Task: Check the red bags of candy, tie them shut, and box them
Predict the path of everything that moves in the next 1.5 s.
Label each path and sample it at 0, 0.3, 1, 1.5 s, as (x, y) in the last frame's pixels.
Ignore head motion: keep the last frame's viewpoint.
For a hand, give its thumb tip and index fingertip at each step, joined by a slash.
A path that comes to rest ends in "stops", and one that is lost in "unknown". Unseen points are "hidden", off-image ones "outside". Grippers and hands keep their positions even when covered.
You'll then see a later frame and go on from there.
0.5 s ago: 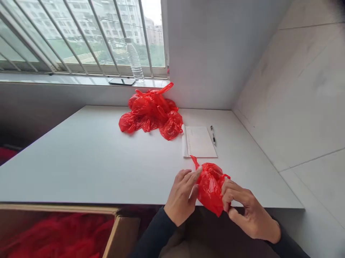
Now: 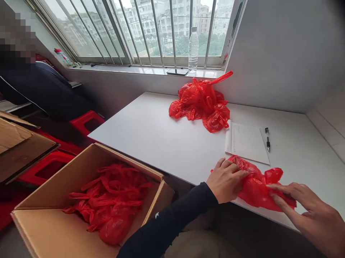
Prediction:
red plastic bag of candy: (258, 186) (257, 184) (245, 173) (252, 175)
left hand: (241, 183)/(250, 173) (235, 176)/(235, 172) (228, 162)/(235, 159) (228, 159)/(237, 153)

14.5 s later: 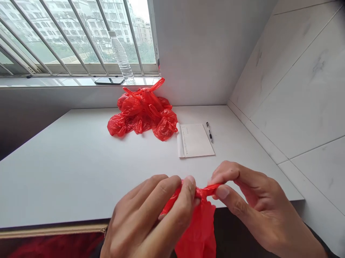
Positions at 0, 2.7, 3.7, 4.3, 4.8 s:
red plastic bag of candy: (164, 125) (164, 125) (164, 125) (163, 160) (159, 178)
right hand: (215, 191)/(212, 196) (209, 177)/(211, 175) (207, 169)/(205, 171) (209, 169)/(205, 170) (164, 177)/(159, 167)

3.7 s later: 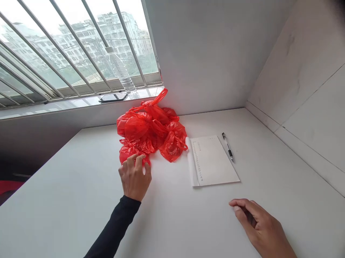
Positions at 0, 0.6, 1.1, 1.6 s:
red plastic bag of candy: (174, 142) (175, 202) (170, 228) (196, 251)
left hand: (149, 163)/(148, 157) (188, 246)/(198, 227) (161, 238)/(163, 215) outside/(164, 228)
right hand: (237, 209)/(232, 209) (239, 210)/(233, 207) (177, 227)/(170, 211) (248, 245)/(237, 213)

